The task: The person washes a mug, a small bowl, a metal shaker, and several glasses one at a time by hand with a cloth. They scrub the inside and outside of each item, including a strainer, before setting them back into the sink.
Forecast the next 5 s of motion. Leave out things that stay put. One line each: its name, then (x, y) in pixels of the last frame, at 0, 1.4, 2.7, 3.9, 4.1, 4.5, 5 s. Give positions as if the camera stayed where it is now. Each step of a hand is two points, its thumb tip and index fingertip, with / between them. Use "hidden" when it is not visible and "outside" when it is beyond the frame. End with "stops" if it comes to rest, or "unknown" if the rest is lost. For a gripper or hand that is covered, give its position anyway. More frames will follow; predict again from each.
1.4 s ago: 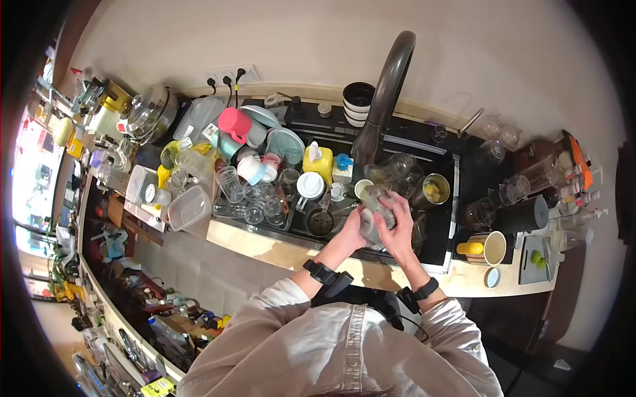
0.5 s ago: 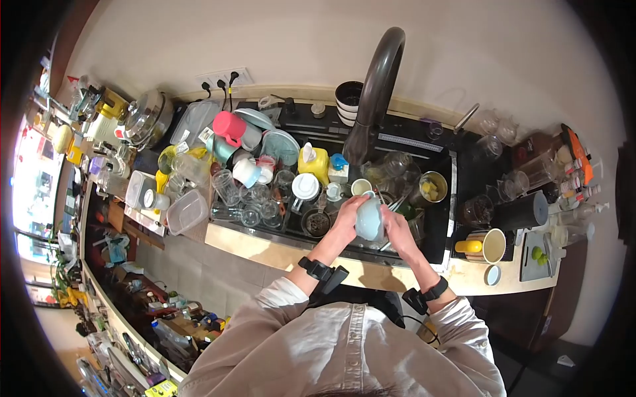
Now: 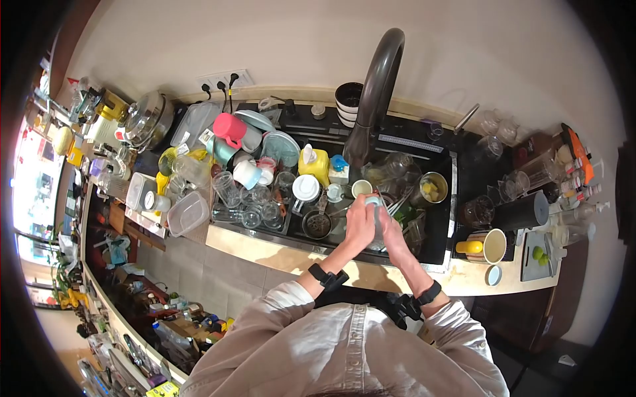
soapy dish cloth: (380, 223) (384, 232) (399, 205) (385, 199) (390, 196) (390, 197) (382, 192)
left hand: (372, 203)/(372, 199) (377, 209)/(366, 192) (367, 228)/(368, 201) (358, 203)/(367, 208) (355, 202)/(366, 203) (344, 203)/(355, 207) (341, 205)/(349, 210)
right hand: (382, 211)/(372, 213) (389, 208)/(376, 206) (394, 191)/(380, 195) (382, 199)/(381, 198) (391, 198)/(387, 196) (386, 203)/(397, 201) (381, 194)/(385, 191)

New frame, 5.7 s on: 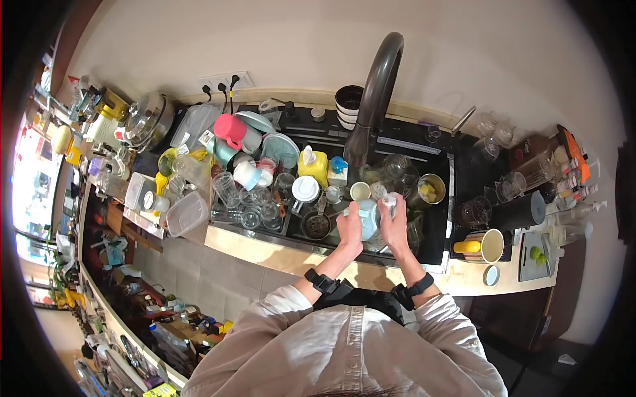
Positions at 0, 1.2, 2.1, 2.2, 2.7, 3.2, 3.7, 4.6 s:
light blue mug: (367, 218) (368, 216) (366, 203) (370, 204) (407, 147) (405, 128) (404, 127) (401, 124)
soapy dish cloth: (384, 198) (376, 218) (381, 239) (374, 240) (398, 181) (393, 157) (393, 155) (361, 219)
left hand: (354, 202)/(361, 209) (355, 206)/(363, 209) (343, 189)/(348, 188) (347, 189)/(352, 187) (343, 209)/(337, 206) (328, 235)/(318, 228) (329, 233)/(319, 226) (334, 233)/(324, 230)
right hand: (381, 203)/(390, 196) (369, 221)/(373, 222) (379, 231)/(382, 211) (374, 229)/(380, 215) (402, 164)/(415, 155) (394, 141)/(406, 135) (395, 141)/(406, 138) (359, 206)/(362, 200)

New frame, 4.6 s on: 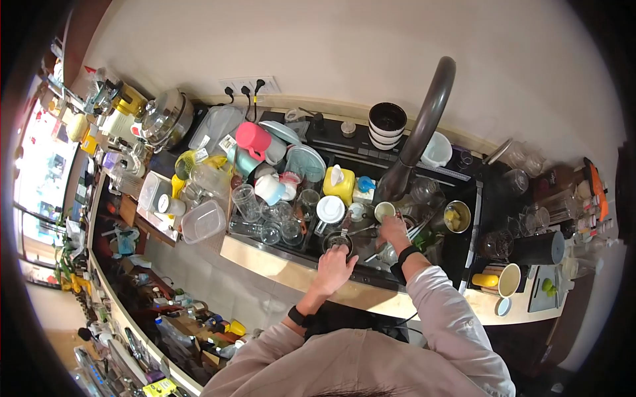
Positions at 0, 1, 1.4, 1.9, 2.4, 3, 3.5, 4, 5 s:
soapy dish cloth: (383, 239) (383, 226) (399, 227) (420, 245) (407, 252) (403, 257) (418, 240) (410, 269) (408, 248)
small red-brown cup with cream interior: (385, 211) (391, 219) (374, 226) (388, 246) (390, 259) (392, 245) (397, 250) (400, 260) (388, 252)
left hand: (356, 259)/(346, 255) (350, 255)/(340, 251) (382, 237)/(367, 217) (381, 231)/(385, 235) (390, 240)/(391, 243) (387, 236)/(391, 238) (403, 246)/(400, 236) (403, 262)/(404, 249) (384, 235)/(389, 235)
right hand: (382, 227)/(385, 220) (385, 228)/(386, 226) (395, 226)/(391, 228) (434, 240)/(433, 243) (400, 251)/(398, 257) (389, 260)/(393, 253) (412, 233)/(403, 238) (407, 235)/(396, 241) (401, 244)/(402, 249)

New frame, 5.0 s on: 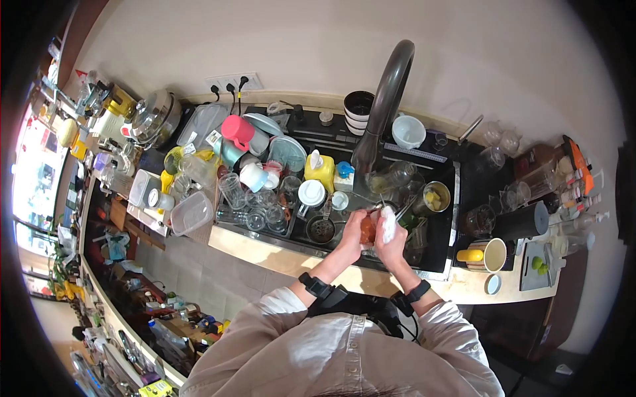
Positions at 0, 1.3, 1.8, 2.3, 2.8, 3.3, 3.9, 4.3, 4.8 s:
soapy dish cloth: (387, 222) (402, 215) (395, 205) (404, 216) (393, 210) (400, 209) (398, 217) (382, 211) (408, 212)
small red-brown cup with cream interior: (369, 229) (377, 217) (379, 226) (380, 214) (374, 221) (380, 219) (375, 210) (373, 218) (380, 205)
left hand: (363, 212)/(369, 214) (379, 210)/(372, 208) (363, 205)/(370, 213) (365, 206)/(384, 204) (366, 207)/(367, 212) (373, 208)/(377, 212) (361, 203)/(375, 200) (364, 211)/(373, 205) (367, 207)/(378, 202)
right hand: (379, 218)/(381, 224) (392, 212)/(395, 210) (387, 206)/(388, 207) (388, 226)/(406, 215) (385, 218)/(391, 207) (396, 211)/(399, 207) (390, 221)/(395, 214) (374, 230)/(377, 220) (398, 217)/(403, 212)

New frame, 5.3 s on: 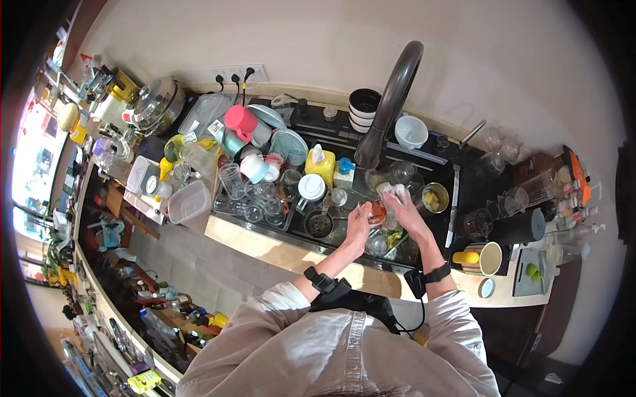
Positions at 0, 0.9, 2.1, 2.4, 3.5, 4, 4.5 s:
soapy dish cloth: (391, 192) (402, 212) (389, 213) (385, 222) (385, 219) (411, 207) (378, 238)
small red-brown cup with cream interior: (376, 213) (382, 211) (369, 226) (364, 228) (387, 231) (370, 216) (376, 201)
left hand: (369, 202)/(376, 206) (379, 200)/(369, 198) (359, 205)/(365, 212) (365, 206)/(369, 212) (388, 234)/(386, 220) (361, 202)/(362, 205) (374, 198)/(371, 187)
right hand: (386, 196)/(389, 192) (389, 215)/(390, 205) (379, 215)/(384, 215) (373, 233)/(379, 223) (392, 211)/(384, 214) (407, 197)/(410, 207) (379, 219)/(381, 211)

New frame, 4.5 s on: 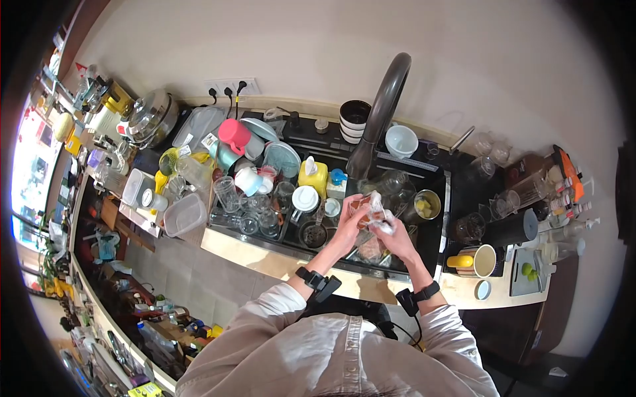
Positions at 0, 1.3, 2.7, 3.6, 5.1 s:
soapy dish cloth: (372, 246) (402, 157) (405, 256) (386, 257) (427, 225)
small red-brown cup with cream interior: (369, 210) (408, 133) (402, 136) stops
round metal strainer: (313, 235) (313, 235) (313, 235) (313, 228) (403, 219)
left hand: (366, 207)/(363, 197) (324, 226)/(335, 221) (313, 244)/(305, 239) (327, 224)/(320, 220) (384, 237)/(381, 218)
right hand: (372, 228)/(374, 220) (404, 138)/(413, 135) (402, 257)/(409, 254) (386, 262)/(393, 257) (420, 223)/(418, 216)

